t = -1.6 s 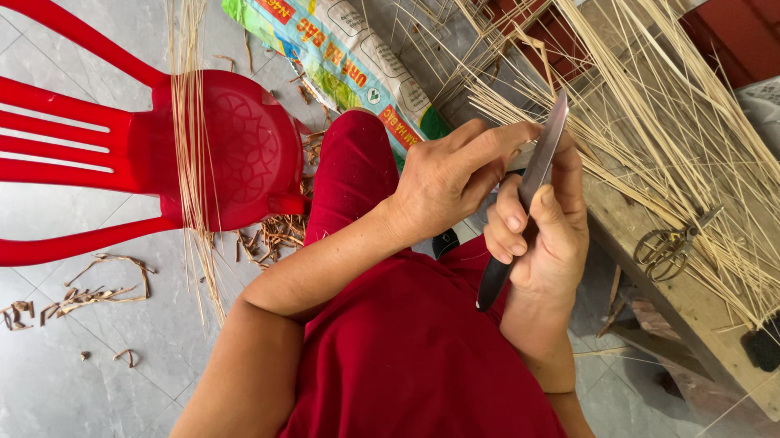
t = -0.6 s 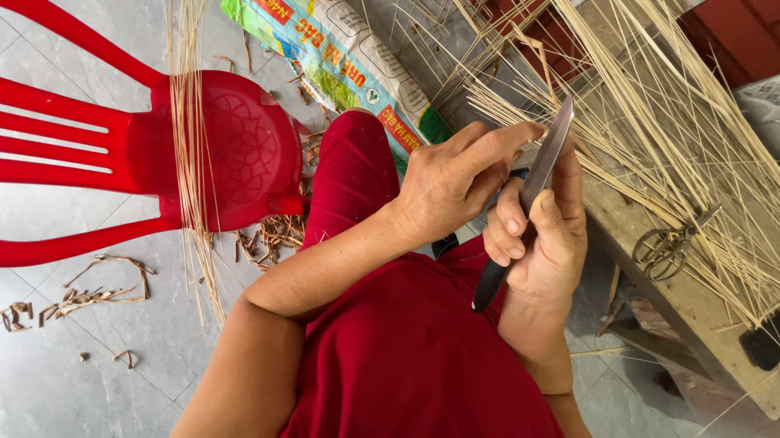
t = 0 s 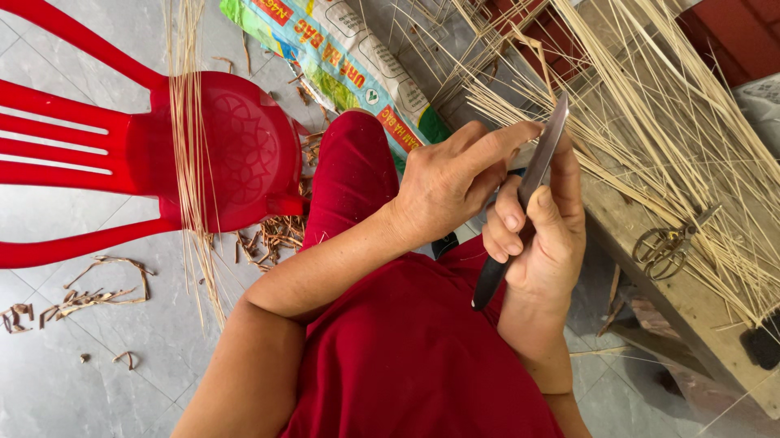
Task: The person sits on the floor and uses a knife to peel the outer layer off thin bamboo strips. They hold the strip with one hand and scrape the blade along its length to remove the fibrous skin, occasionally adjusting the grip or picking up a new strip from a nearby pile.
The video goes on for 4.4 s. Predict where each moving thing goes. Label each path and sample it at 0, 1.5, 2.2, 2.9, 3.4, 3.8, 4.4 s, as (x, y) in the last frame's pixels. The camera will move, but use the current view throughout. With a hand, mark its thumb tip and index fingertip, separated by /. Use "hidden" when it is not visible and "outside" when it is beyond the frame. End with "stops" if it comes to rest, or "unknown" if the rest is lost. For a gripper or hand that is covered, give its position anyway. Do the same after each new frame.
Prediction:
black-handled knife: (524, 200) (522, 195) (509, 200) stops
thin bamboo strip: hidden (527, 140) (510, 140) (510, 140) (510, 140) (512, 144) hidden
left hand: (504, 161)/(530, 123) (518, 149)/(515, 133) (502, 144)/(495, 135) (499, 142)/(490, 136) (504, 148)/(500, 131) (499, 154)/(500, 135) (491, 146)/(500, 130)
right hand: (550, 190)/(557, 136) (551, 183)/(534, 148) (538, 184)/(522, 144) (531, 183)/(501, 175) (538, 184)/(513, 144) (537, 183)/(525, 133) (531, 184)/(526, 135)

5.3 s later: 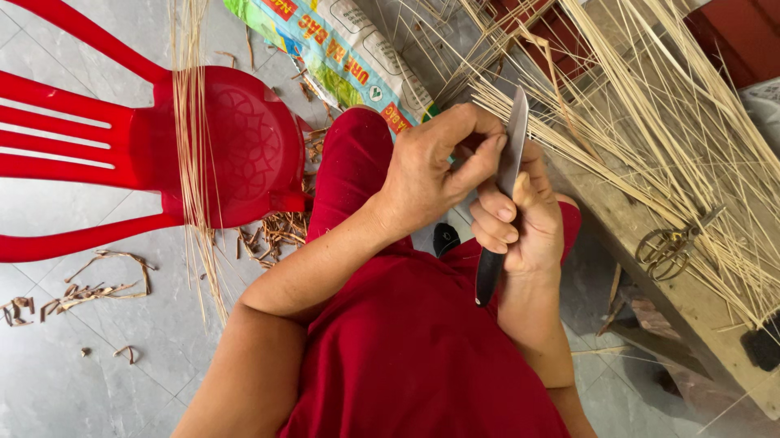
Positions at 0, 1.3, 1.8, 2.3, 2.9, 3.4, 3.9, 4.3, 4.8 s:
black-handled knife: (502, 195) (479, 200) (442, 169) (433, 168) (427, 171) (426, 171) (434, 168) (452, 160) (469, 159)
thin bamboo strip: hidden hidden (440, 126) (434, 125) (416, 128) (423, 135) (433, 132) (445, 138) (446, 147)
left hand: (500, 139)/(493, 134) (491, 122)/(484, 117) (412, 136)/(409, 166) (398, 184)/(397, 201) (387, 197)/(389, 212) (392, 176)/(384, 171) (402, 169)/(392, 164) (411, 182)/(401, 174) (372, 223)/(363, 210)
right hand: (530, 175)/(515, 146) (487, 160)/(485, 124) (438, 174)/(444, 133) (420, 172)/(429, 136) (409, 172)/(413, 137) (412, 177)/(416, 142) (420, 176)/(424, 139) (436, 162)/(442, 133) (459, 143)/(462, 120)

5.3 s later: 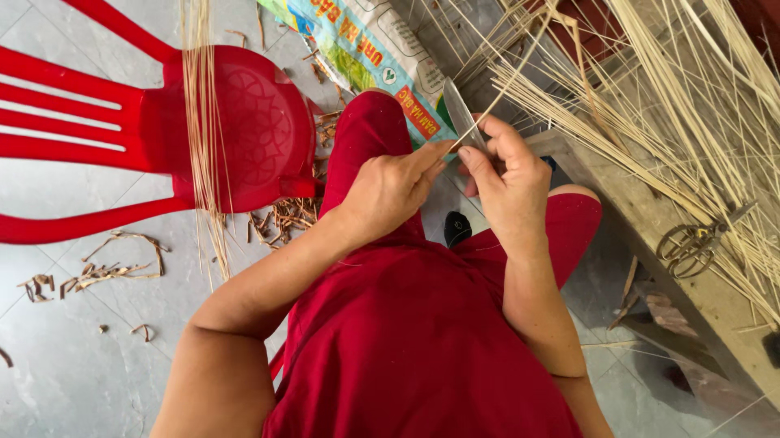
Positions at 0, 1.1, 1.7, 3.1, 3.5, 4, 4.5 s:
black-handled knife: (481, 152) (515, 158) (575, 156) (617, 167) (687, 175) (766, 202) (582, 204)
thin bamboo strip: (478, 122) (530, 124) (516, 152) (562, 158) (568, 176) (499, 176) (556, 144)
left hand: (440, 169)/(451, 141) (474, 172)/(489, 141) (393, 213)/(409, 179) (473, 195)/(487, 183) (429, 216)/(444, 203) (387, 211)/(402, 200) (449, 198)/(461, 198)
right hand: (465, 148)/(472, 119) (501, 154)/(514, 126) (568, 135)/(579, 113) (611, 148)/(625, 126) (692, 151)/(708, 133) outside (585, 171)/(568, 157)

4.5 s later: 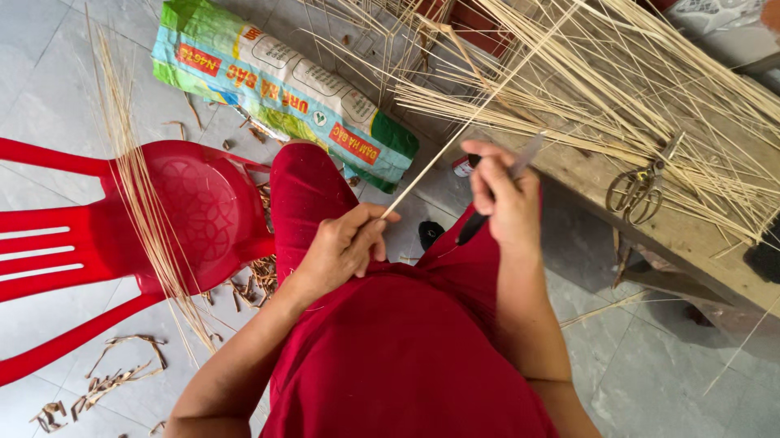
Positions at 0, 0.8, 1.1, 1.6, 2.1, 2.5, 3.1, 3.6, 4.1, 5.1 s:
black-handled knife: (501, 189) (493, 187) (489, 189) (626, 206) (728, 280) (745, 266) (607, 206) (439, 214) (522, 179) (418, 234)
thin bamboo strip: (445, 148) (480, 155) (461, 135) (493, 133) (604, 134) (567, 150) (438, 142) (417, 177) (392, 180) (416, 181)
thin bamboo strip: hidden hidden (460, 165) (569, 186) (628, 251) (590, 222) (397, 228) stops
left hand: (378, 223)/(392, 218) (414, 201)/(422, 199) (408, 197)/(416, 197) (448, 179)/(453, 181) (559, 160)/(563, 146) (505, 250)/(520, 243) (395, 190)/(409, 186) (388, 200)/(397, 192) (321, 216)/(327, 215) (339, 225)/(346, 218)
right hand: (492, 159)/(474, 150) (472, 161)/(464, 170) (470, 161)/(462, 171) (623, 176)/(621, 178) outside/(765, 266) outside (673, 161)/(620, 138) (449, 176)/(411, 154) (538, 142)/(523, 125) (407, 209)/(400, 180)

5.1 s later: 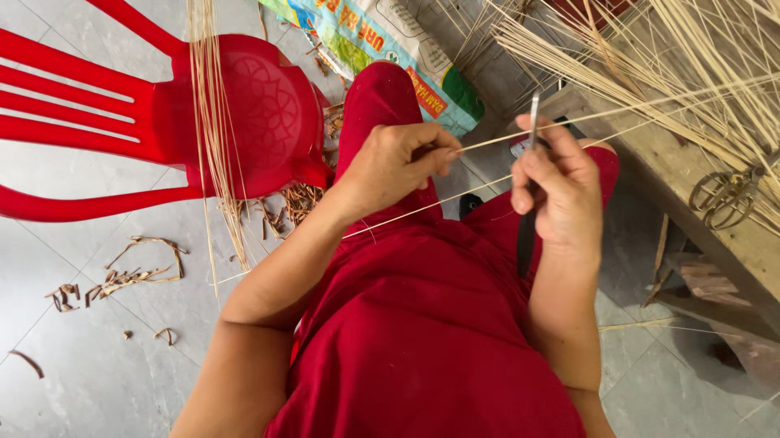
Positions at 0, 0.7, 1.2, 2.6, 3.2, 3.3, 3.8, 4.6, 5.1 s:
black-handled knife: (530, 185) (548, 185) (563, 179) (502, 194) (533, 183) (516, 190) (550, 177) (544, 179) (519, 184)
thin bamboo strip: (536, 130) (552, 129) (562, 134) (557, 126) (551, 128) (545, 127) (542, 137) (522, 138) (502, 143)
left hand: (449, 156)/(455, 151) (458, 161)/(463, 158) (414, 165)/(416, 161) (458, 174)/(469, 166) (445, 173)/(456, 162) (458, 171)/(468, 159) (435, 170)/(446, 159) (433, 163)/(440, 155) (455, 169)/(460, 160)
right hand: (530, 154)/(525, 122) (554, 151)/(551, 118) (563, 153)/(563, 129) (489, 174)/(489, 151) (523, 158)/(523, 135) (503, 166)/(503, 143) (544, 153)/(546, 131) (539, 152)/(539, 131) (505, 159)/(505, 137)

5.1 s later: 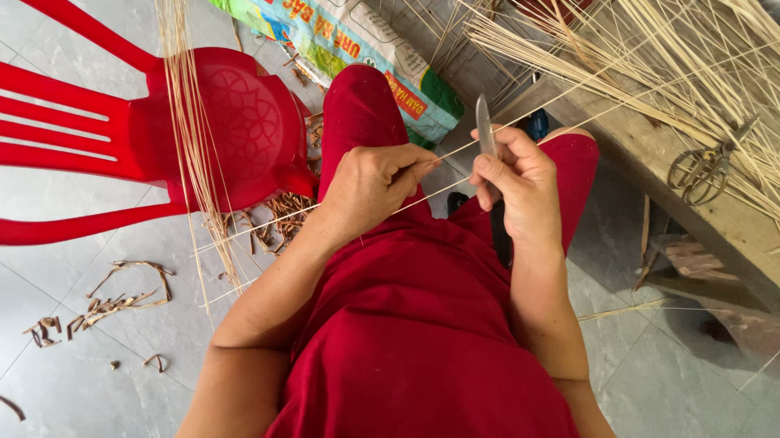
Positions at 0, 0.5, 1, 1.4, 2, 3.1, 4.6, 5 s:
black-handled knife: (494, 180) (497, 182) (514, 175) (489, 183) (519, 174) (497, 181) (530, 171) (562, 173)
thin bamboo strip: (475, 142) (454, 153) (432, 155) (433, 162) (412, 170) (440, 168) (448, 173) (439, 169)
thin bamboo strip: (467, 179) (467, 179) (467, 179) (467, 179) (467, 179) (467, 179) (483, 169) (492, 169)
left hand: (430, 169)/(435, 160) (420, 171)/(424, 157) (410, 166)/(414, 164) (436, 169)/(443, 164) (405, 175)/(405, 177) (438, 176)/(445, 172) (443, 181)/(449, 182) (422, 180)/(427, 179)
right hand: (479, 157)/(477, 136) (484, 157)/(483, 137) (504, 147)/(504, 126) (477, 157)/(475, 138) (508, 144)/(509, 125) (483, 155)/(484, 136) (525, 142)/(527, 127) (565, 136)/(582, 108)

